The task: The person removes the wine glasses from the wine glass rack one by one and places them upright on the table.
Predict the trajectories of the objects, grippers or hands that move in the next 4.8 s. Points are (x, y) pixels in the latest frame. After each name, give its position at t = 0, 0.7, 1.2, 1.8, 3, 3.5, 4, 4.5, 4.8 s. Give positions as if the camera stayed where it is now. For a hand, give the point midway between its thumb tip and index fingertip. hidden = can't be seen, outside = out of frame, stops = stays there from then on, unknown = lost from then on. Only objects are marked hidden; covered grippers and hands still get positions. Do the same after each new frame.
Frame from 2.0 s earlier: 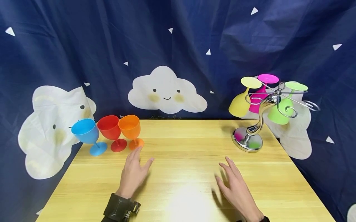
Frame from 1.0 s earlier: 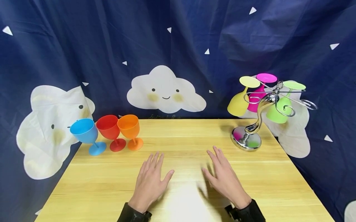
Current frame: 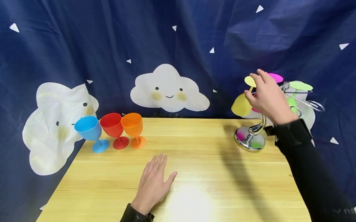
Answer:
yellow plastic wine glass: (244, 101) (243, 97) (248, 99) (243, 105) (209, 140) (193, 162) (186, 162) (181, 160) (168, 159)
left hand: (171, 165) (171, 167) (172, 170) (174, 172) (178, 166) (188, 169) (188, 173) (183, 171) (171, 170)
right hand: (249, 83) (256, 86) (259, 82) (261, 87) (218, 151) (195, 176) (190, 178) (193, 172) (204, 169)

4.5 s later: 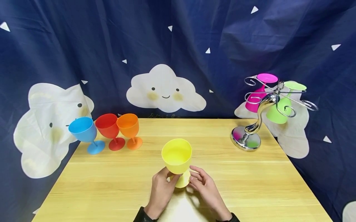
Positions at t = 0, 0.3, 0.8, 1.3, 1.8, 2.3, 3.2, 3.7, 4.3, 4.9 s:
yellow plastic wine glass: (178, 161) (165, 159) (136, 165) (111, 163) (86, 156) (79, 150) stops
left hand: (181, 172) (168, 171) (140, 176) (117, 173) (95, 165) (88, 158) (97, 167) (159, 165) (180, 164) (179, 168)
right hand: (190, 172) (201, 169) (216, 167) (217, 168) (215, 170) (216, 171) (215, 169) (206, 168) (200, 163) (242, 130)

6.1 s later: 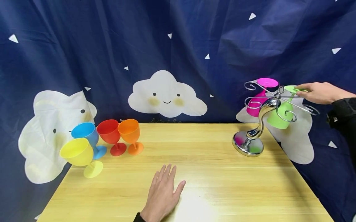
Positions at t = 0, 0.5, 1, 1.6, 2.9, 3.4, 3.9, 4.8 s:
green plastic wine glass: (283, 112) (289, 115) (282, 113) (288, 107) (242, 152) (206, 152) (180, 155) (171, 156)
left hand: (179, 175) (180, 176) (181, 178) (179, 179) (177, 177) (184, 170) (181, 168) (172, 168)
right hand: (300, 89) (307, 91) (297, 89) (310, 84) (259, 154) (208, 165) (185, 169) (189, 168)

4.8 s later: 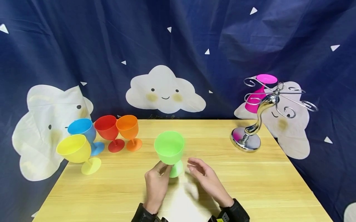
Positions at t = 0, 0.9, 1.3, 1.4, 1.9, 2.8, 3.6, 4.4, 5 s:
green plastic wine glass: (171, 152) (146, 159) (130, 158) (123, 157) (108, 152) (102, 149) stops
left hand: (172, 165) (148, 170) (133, 169) (127, 168) (113, 162) (107, 159) (158, 162) (179, 165) (173, 164)
right hand: (189, 164) (216, 163) (218, 164) (219, 164) (221, 166) (221, 168) (209, 164) (207, 154) (257, 91)

